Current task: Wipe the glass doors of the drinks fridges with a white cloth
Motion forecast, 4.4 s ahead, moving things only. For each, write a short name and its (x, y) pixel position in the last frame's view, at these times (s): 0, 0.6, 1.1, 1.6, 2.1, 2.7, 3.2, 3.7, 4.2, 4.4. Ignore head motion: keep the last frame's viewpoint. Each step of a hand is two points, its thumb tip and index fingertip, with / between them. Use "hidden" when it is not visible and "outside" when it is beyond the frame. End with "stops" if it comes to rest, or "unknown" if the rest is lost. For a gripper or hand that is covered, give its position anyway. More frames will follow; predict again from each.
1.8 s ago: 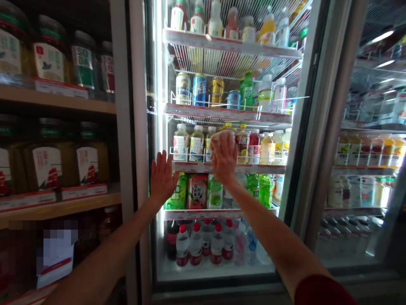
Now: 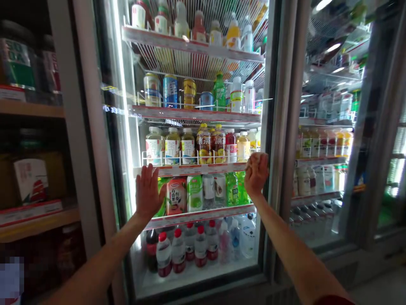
white cloth: (256, 162) (211, 168) (204, 171) (223, 159) (197, 170) (154, 177) (174, 174) (200, 199) (228, 182) (236, 191)
left hand: (166, 185)/(157, 169) (167, 185)/(157, 169) (166, 185)/(156, 170) (165, 185)/(156, 169) (162, 189)/(157, 174) (130, 216)/(120, 199) unknown
right hand: (243, 171)/(243, 158) (216, 177)/(212, 165) (205, 181)/(197, 170) (210, 175)/(207, 162) (196, 183)/(190, 171) (153, 198)/(139, 188) (173, 198)/(163, 186) (202, 202)/(193, 191) (224, 196)/(219, 185) (233, 197)/(230, 185)

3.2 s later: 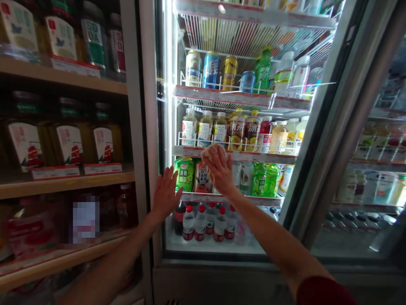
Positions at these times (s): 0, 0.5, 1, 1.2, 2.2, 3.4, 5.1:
white cloth: (212, 156) (233, 183) (263, 172) (271, 182) (289, 190) (192, 166) (320, 126)
right hand: (209, 177)/(202, 165) (234, 186)/(227, 175) (256, 185)/(253, 173) (266, 187)/(265, 176) (278, 193)/(283, 181) (190, 184)/(180, 173) (305, 130)/(316, 112)

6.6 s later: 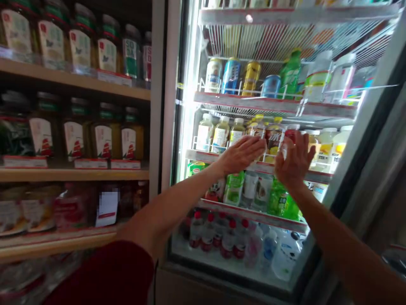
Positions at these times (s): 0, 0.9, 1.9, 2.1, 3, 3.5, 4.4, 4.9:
white cloth: (256, 139) (217, 141) (229, 160) (200, 121) (211, 151) (218, 163) (210, 121) (226, 137)
left hand: (248, 150)/(259, 142) (216, 152)/(226, 141) (222, 165)/(237, 161) (210, 142)/(215, 126) (209, 161)/(217, 149) (215, 166)/(224, 156) (222, 141)/(224, 124) (209, 157)/(206, 136)
right hand: (277, 153)/(283, 138) (274, 164)/(278, 147) (275, 166)/(278, 150) (275, 165)/(277, 150) (272, 170)/(277, 152) (271, 170)/(277, 154) (273, 169)/(277, 153) (215, 149)/(215, 136)

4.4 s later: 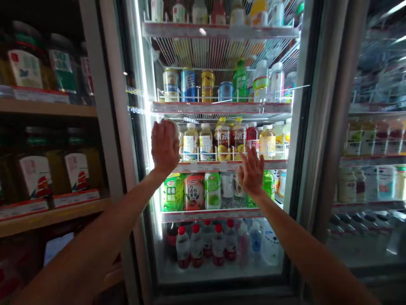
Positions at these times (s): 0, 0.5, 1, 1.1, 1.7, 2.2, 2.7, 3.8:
white cloth: (169, 131) (191, 145) (247, 138) (229, 146) (287, 159) (254, 171) (198, 216) (194, 222)
left hand: (187, 150)/(185, 132) (178, 168)/(169, 147) (180, 168)/(170, 150) (182, 172)/(174, 155) (184, 183)/(177, 168) (183, 186)/(178, 170) (172, 224)/(173, 208) (170, 247)/(173, 226)
right hand: (240, 167)/(239, 151) (182, 159)/(180, 145) (245, 150)/(246, 136) (234, 156)/(230, 143) (262, 168)/(267, 153) (244, 184)/(246, 170) (206, 220)/(193, 212) (199, 234)/(187, 226)

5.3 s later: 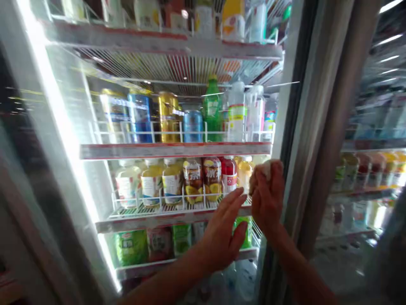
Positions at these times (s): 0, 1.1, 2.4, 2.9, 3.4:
white cloth: (265, 173) (394, 70) hidden hidden hidden
glass fridge door: (171, 154) (209, 86) hidden hidden hidden
left hand: (243, 224)/(249, 196) (377, 94)/(338, 103) unknown
right hand: (259, 175)/(262, 154) (403, 60)/(376, 73) unknown

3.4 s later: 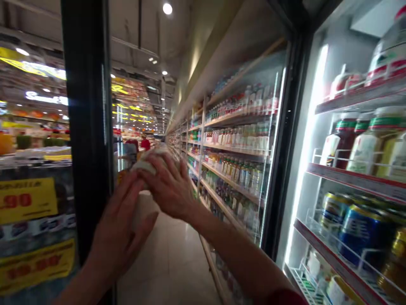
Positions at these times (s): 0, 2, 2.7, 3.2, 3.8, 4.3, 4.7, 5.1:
white cloth: (151, 164) (201, 154) (168, 126) (179, 170) (191, 177) (147, 132) (169, 151) (188, 177)
glass fridge door: (190, 182) (212, 204) stops
left hand: (156, 212)/(148, 184) (204, 174)/(200, 150) (190, 149)/(192, 134) (186, 187)/(195, 176) (189, 184)/(200, 179) (175, 158)/(181, 142) (183, 171)/(189, 158) (189, 192)/(191, 172)
right hand: (170, 176)/(159, 159) (227, 181)/(228, 164) (226, 182)/(229, 167) (227, 183)/(227, 169) (226, 182)/(226, 169) (226, 183)/(226, 169) (228, 183)/(227, 169) (182, 202)/(182, 180)

